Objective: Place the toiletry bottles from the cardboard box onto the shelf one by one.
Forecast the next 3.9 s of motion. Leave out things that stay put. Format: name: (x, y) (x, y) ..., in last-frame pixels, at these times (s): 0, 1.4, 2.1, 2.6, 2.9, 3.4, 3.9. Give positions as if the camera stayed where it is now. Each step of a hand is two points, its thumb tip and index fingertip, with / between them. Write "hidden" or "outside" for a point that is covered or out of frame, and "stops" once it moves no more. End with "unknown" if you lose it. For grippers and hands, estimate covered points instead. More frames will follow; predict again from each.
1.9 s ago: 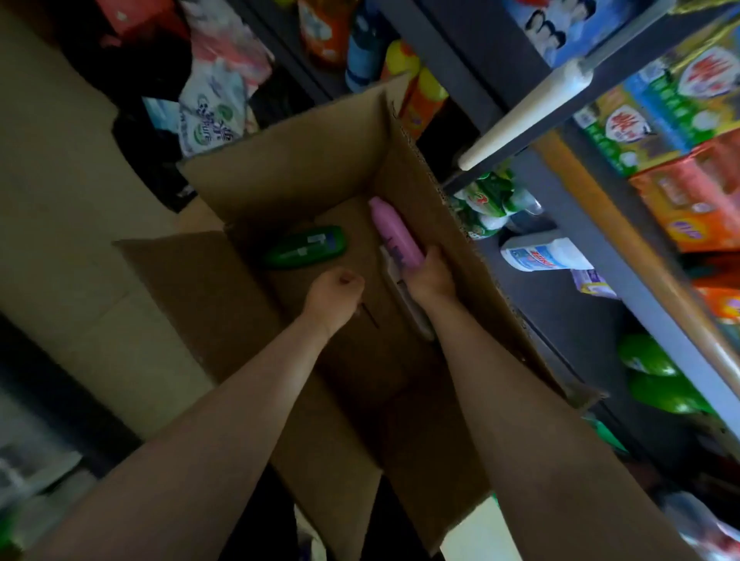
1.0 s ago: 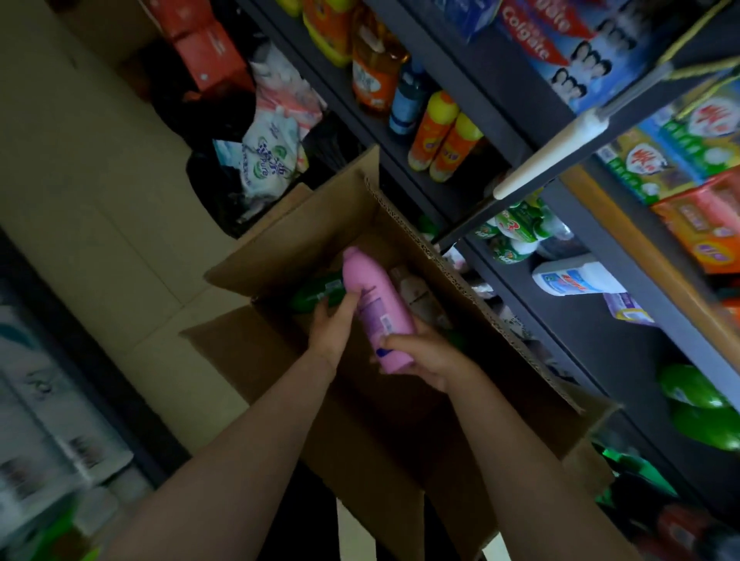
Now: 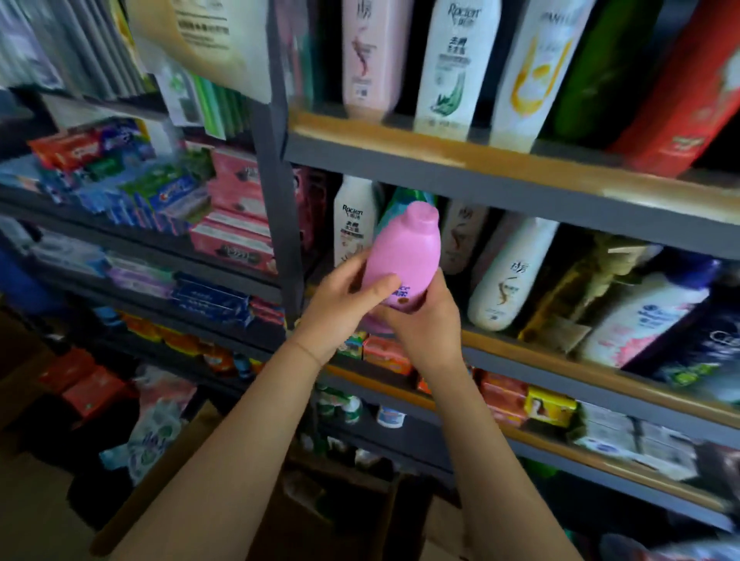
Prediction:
bright pink shampoo bottle: (401, 264) (446, 276) (426, 256) (403, 253) (396, 248) (389, 260) (389, 260)
teal shampoo bottle: (397, 211) (404, 243) (402, 226) (399, 208) stops
left hand: (398, 281)/(391, 254) (410, 270)/(394, 241) (380, 250)/(387, 233) (384, 238)/(393, 237) (377, 241)/(385, 239) (273, 384)/(286, 385) (251, 518)/(258, 535)
right hand: (367, 306)/(403, 271) (412, 309)/(448, 286) (395, 287)/(435, 261) (381, 290)/(423, 272) (371, 287)/(417, 273) (320, 366)/(320, 387) (311, 525)/(314, 486)

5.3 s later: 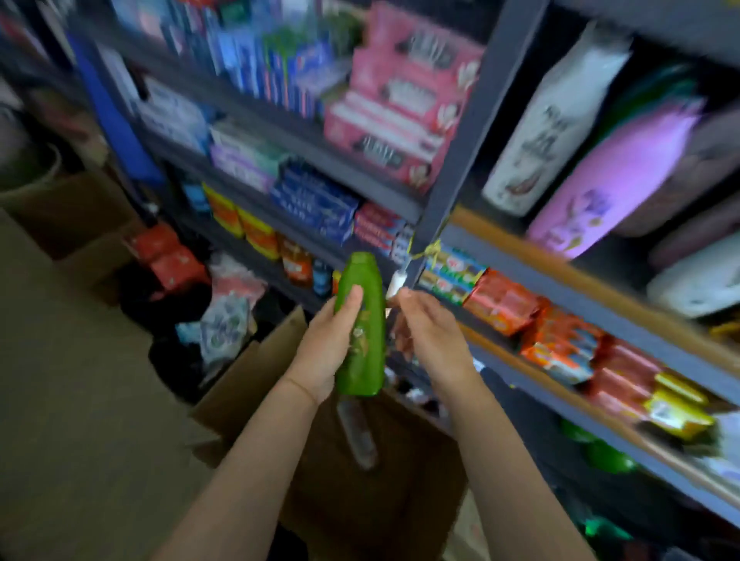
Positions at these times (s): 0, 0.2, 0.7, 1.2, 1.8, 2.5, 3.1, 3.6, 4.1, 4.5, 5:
olive green shampoo bottle: (361, 325) (415, 243) (688, 55) outside outside outside outside outside outside outside outside
left hand: (361, 290)/(374, 298) (427, 179)/(434, 194) outside outside outside outside outside outside unknown
right hand: (401, 288)/(386, 314) (460, 247)/(438, 272) outside outside outside outside outside unknown

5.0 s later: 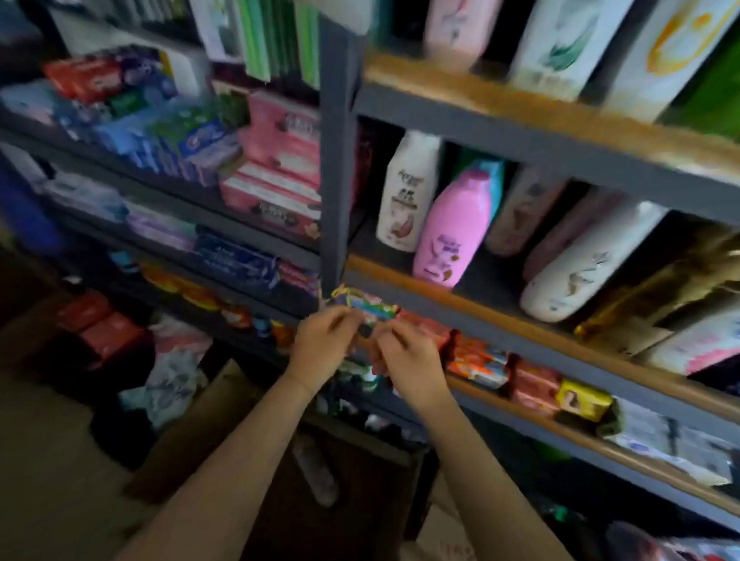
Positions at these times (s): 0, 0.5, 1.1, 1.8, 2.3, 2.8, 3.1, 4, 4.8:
beige shampoo bottle: (314, 468) (314, 468) (308, 455) (250, 432) (367, 350) (510, 272) (553, 257) (543, 241) (545, 238)
left hand: (352, 319)/(364, 329) (214, 498)/(221, 504) (249, 488)/(260, 487) (232, 402)/(253, 403) (369, 337)/(371, 314) (489, 288)/(489, 250) (522, 264)/(529, 231) (504, 267)/(502, 217) (428, 303)/(438, 297)
right hand: (379, 331)/(372, 352) (274, 499)/(278, 496) (310, 477)/(330, 455) (254, 415)/(238, 430) (355, 368)/(366, 341) (467, 301)/(503, 270) (517, 277)/(553, 244) (517, 261)/(544, 262) (502, 292)/(506, 301)

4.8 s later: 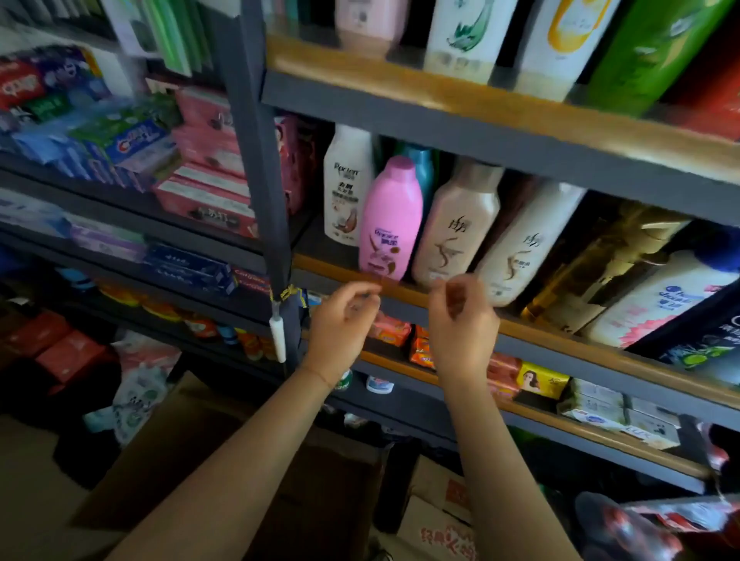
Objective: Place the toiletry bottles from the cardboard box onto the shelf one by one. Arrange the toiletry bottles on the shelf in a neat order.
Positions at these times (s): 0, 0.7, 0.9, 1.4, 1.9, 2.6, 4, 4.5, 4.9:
bright green shampoo bottle: (206, 494) (206, 494) (203, 496) (204, 481) (221, 453) (364, 150) outside outside outside
pale pink shampoo bottle: (370, 17) (370, 17) (370, 17) (370, 17) (370, 17) (370, 17) (370, 17) (370, 17) outside
left hand: (370, 298)/(380, 290) (133, 526)/(93, 489) (143, 538)/(113, 493) (150, 525)/(116, 493) (186, 465)/(200, 415) (346, 161)/(366, 149) (669, 71)/outside (553, 19)/outside outside
right hand: (440, 280)/(444, 289) (197, 503)/(205, 504) (199, 485)/(200, 496) (205, 467)/(199, 480) (200, 423)/(193, 429) (361, 168)/(356, 174) (693, 37)/outside outside outside

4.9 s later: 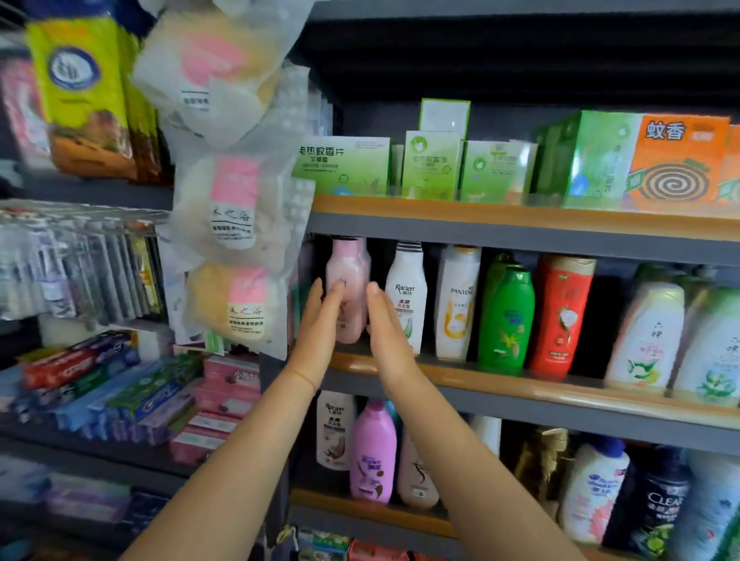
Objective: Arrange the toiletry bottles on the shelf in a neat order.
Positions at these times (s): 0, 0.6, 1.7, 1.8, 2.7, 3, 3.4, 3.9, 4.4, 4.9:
pale pink shampoo bottle: (347, 289) (350, 291) (345, 297) (345, 296) (336, 294) stops
left hand: (341, 282)/(326, 271) (347, 249)/(337, 253) (337, 245)/(347, 256) (334, 246)/(345, 255) (339, 292)/(331, 280) (412, 300)/(392, 270) (407, 251)/(389, 258) (404, 252)/(406, 253) (405, 251)/(406, 255) (407, 247)/(398, 251)
right hand: (366, 288)/(360, 282) (347, 249)/(379, 268) (344, 252)/(361, 277) (342, 252)/(361, 277) (370, 282)/(366, 291) (403, 301)/(415, 297) (407, 258)/(428, 282) (404, 250)/(417, 265) (408, 255)/(421, 268) (403, 251)/(412, 262)

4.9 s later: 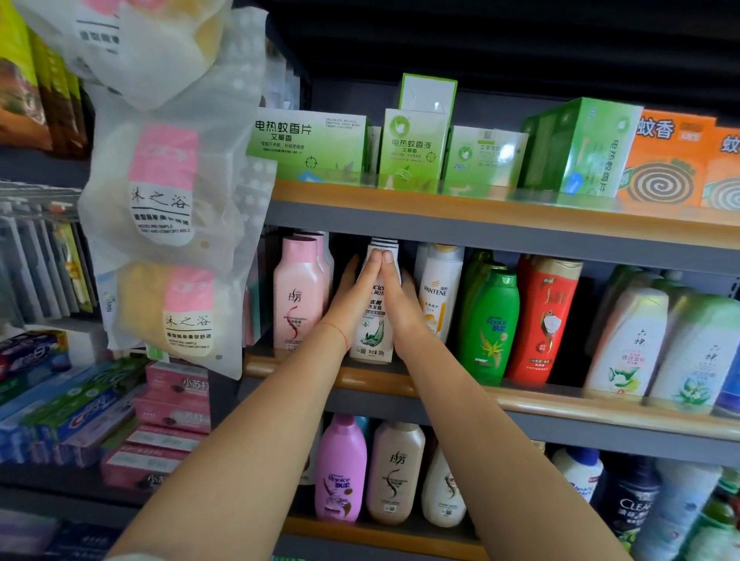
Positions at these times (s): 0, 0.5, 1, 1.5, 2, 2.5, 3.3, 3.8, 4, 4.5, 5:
white Raclen shampoo bottle with green leaf: (375, 304) (375, 305) (374, 308) (373, 309) (376, 306) (373, 306) (365, 304) (353, 309) stops
white and gold Pantene bottle: (439, 296) (439, 296) (439, 296) (439, 296) (439, 296) (439, 296) (439, 296) (440, 298) (437, 295) (421, 300) (419, 296)
left hand: (382, 244)/(372, 247) (379, 251)/(383, 250) (380, 253)/(383, 256) (373, 249)/(383, 255) (368, 313)/(354, 255) (358, 315)/(348, 255) (351, 313)/(346, 254) (426, 277)/(430, 285) (430, 275)/(430, 291) (421, 279)/(415, 281) (414, 268)/(419, 278)
right hand: (378, 248)/(386, 259) (378, 247)/(385, 258) (383, 249)/(397, 267) (383, 251)/(392, 272) (390, 255)/(368, 261) (382, 255)/(368, 264) (392, 257)/(382, 260) (430, 286)/(437, 296) (436, 284)/(445, 289) (443, 286)/(433, 291) (437, 253)/(419, 284)

